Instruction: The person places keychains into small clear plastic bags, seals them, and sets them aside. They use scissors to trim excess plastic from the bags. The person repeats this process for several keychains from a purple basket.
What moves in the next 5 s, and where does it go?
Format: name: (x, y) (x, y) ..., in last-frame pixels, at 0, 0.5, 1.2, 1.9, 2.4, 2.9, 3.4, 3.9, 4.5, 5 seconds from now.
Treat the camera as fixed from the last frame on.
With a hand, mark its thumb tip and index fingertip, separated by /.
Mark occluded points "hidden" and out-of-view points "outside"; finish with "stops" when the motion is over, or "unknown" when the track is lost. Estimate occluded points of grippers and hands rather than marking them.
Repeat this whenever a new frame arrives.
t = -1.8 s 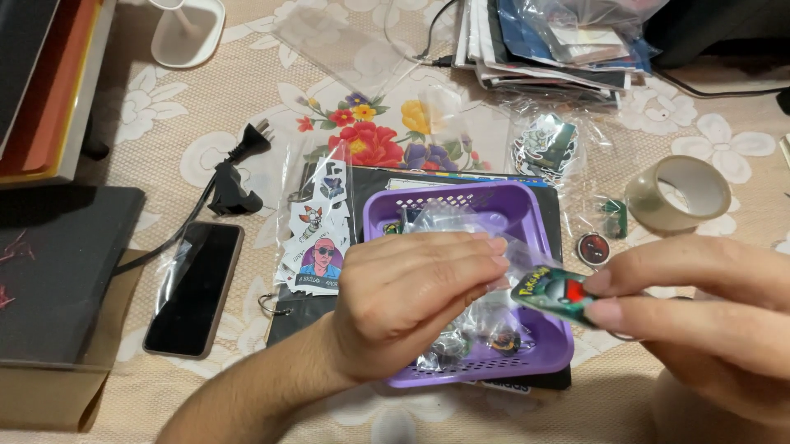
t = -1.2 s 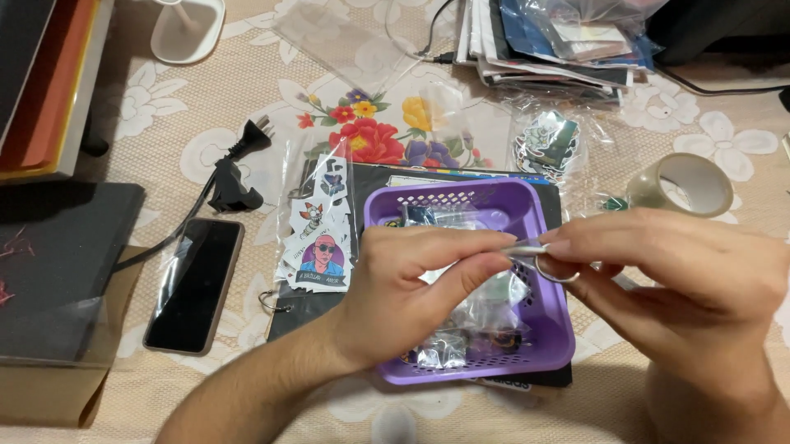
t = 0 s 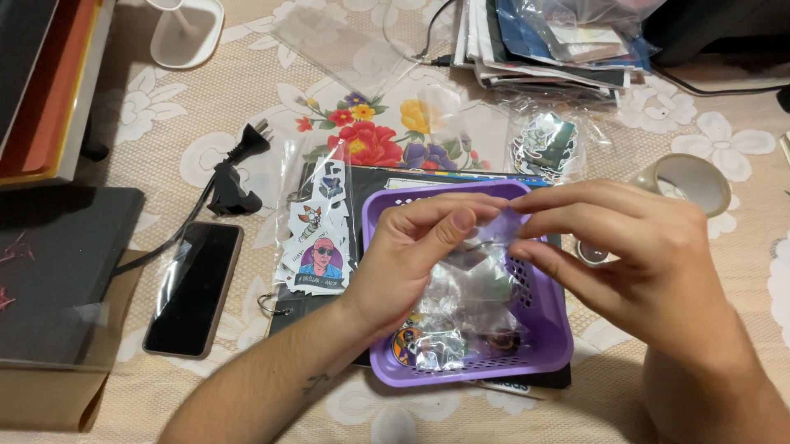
Pokemon keychain with blue-and-white back: hidden (507, 246) (495, 228) (489, 226) (482, 223) (488, 241) (489, 230) (489, 218) (589, 260) hidden
small clear plastic bag: (496, 229) (512, 221) (502, 210) (499, 210) (493, 212) (494, 225) (509, 189) (492, 207) (591, 250) hidden
left hand: (474, 216)/(500, 212) (499, 261)/(501, 225) (491, 248)/(487, 208) (491, 244)/(494, 203) (488, 242)/(490, 201) (472, 203)/(491, 203) (491, 201)/(494, 175) (481, 187)/(484, 183) (465, 180)/(465, 161) (429, 274)/(433, 271)
right hand: (512, 254)/(520, 241) (559, 222)/(599, 139) (531, 209)/(567, 151) (528, 206)/(564, 149) (513, 220)/(532, 143) (535, 203)/(598, 150) (528, 182)/(539, 164) (513, 194)/(515, 189) (607, 241)/(601, 240) (513, 287)/(500, 256)

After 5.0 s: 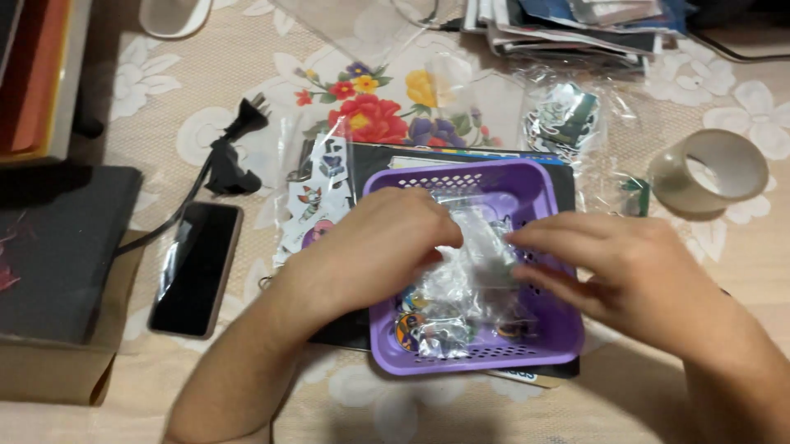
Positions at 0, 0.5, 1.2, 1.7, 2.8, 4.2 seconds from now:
black and orange keychain: (512, 328) (512, 328) (512, 328) (512, 328) (512, 328) (504, 258)
small clear plastic bag: hidden (466, 228) (493, 222) (523, 220) (472, 224) (469, 229)
left hand: (433, 259)/(437, 256) (436, 234)/(420, 235) (487, 202)/(481, 200) (429, 243)/(444, 201) (460, 219)/(449, 207) (459, 203)/(478, 198)
right hand: (522, 277)/(509, 243) (498, 252)/(484, 235) (515, 233)/(497, 187) (541, 259)/(534, 208) (540, 306)/(555, 310) (543, 258)/(528, 251)

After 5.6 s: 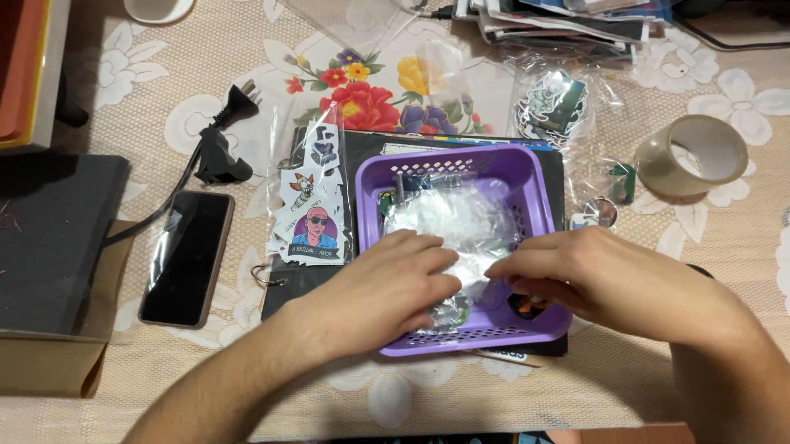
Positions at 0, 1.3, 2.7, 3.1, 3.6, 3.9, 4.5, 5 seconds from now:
black and orange keychain: (527, 303) (650, 316) (488, 246) (618, 142) (626, 232) (592, 230) (595, 232) (541, 200)
small clear plastic bag: (472, 269) (533, 254) (474, 113) (518, 174) (535, 188) (517, 195) (543, 222) (536, 227)
left hand: (432, 327)/(440, 296) (434, 275)/(466, 232) (446, 114)/(460, 98) (504, 170)/(503, 160) (509, 201)/(506, 190) (516, 224)/(513, 211) (523, 238)/(526, 219) (519, 202)/(533, 191)
right hand: (512, 292)/(490, 283) (571, 258)/(562, 261) (504, 266)/(461, 207) (598, 164)/(678, 39) (625, 258)/(699, 219) (606, 257)/(645, 232) (603, 263)/(656, 226) (565, 200)/(584, 165)

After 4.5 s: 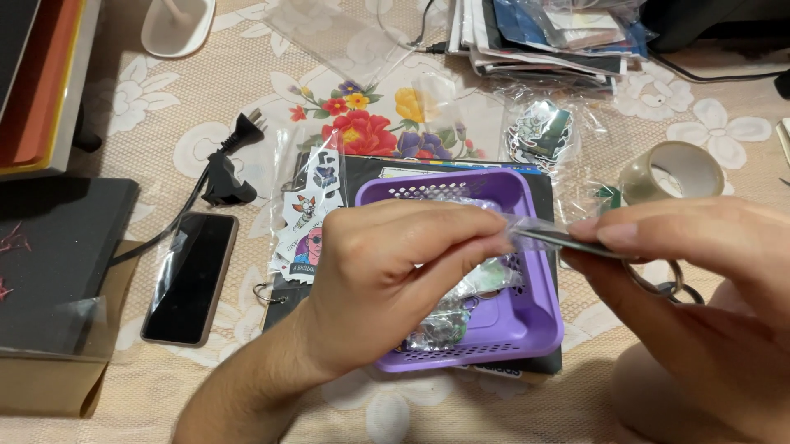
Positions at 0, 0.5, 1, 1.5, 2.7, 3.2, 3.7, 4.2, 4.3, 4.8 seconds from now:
black and orange keychain: (568, 242) (521, 215) (512, 226) (471, 227) (492, 210) (492, 204) (490, 206) (483, 195) (487, 198) (463, 193)
small clear plastic bag: (518, 232) (517, 238) (517, 229) (496, 206) (505, 195) (503, 186) (503, 189) (495, 184) (495, 186) (472, 172)
left hand: (502, 245)/(504, 229) (501, 216)/(514, 207) (498, 202)/(514, 191) (486, 184)/(508, 174) (493, 207)/(493, 191) (491, 210)/(496, 188) (482, 202)/(490, 176) (479, 187)/(483, 172) (485, 198)/(487, 182) (463, 158)/(471, 147)
right hand: (577, 270)/(618, 235) (540, 213)/(556, 183) (535, 207)/(541, 185) (542, 224)/(561, 148) (554, 156)/(530, 186) (515, 177)/(564, 69) (526, 151)/(595, 72) (522, 180)/(556, 82) (524, 164)/(586, 62) (498, 177)/(501, 159)

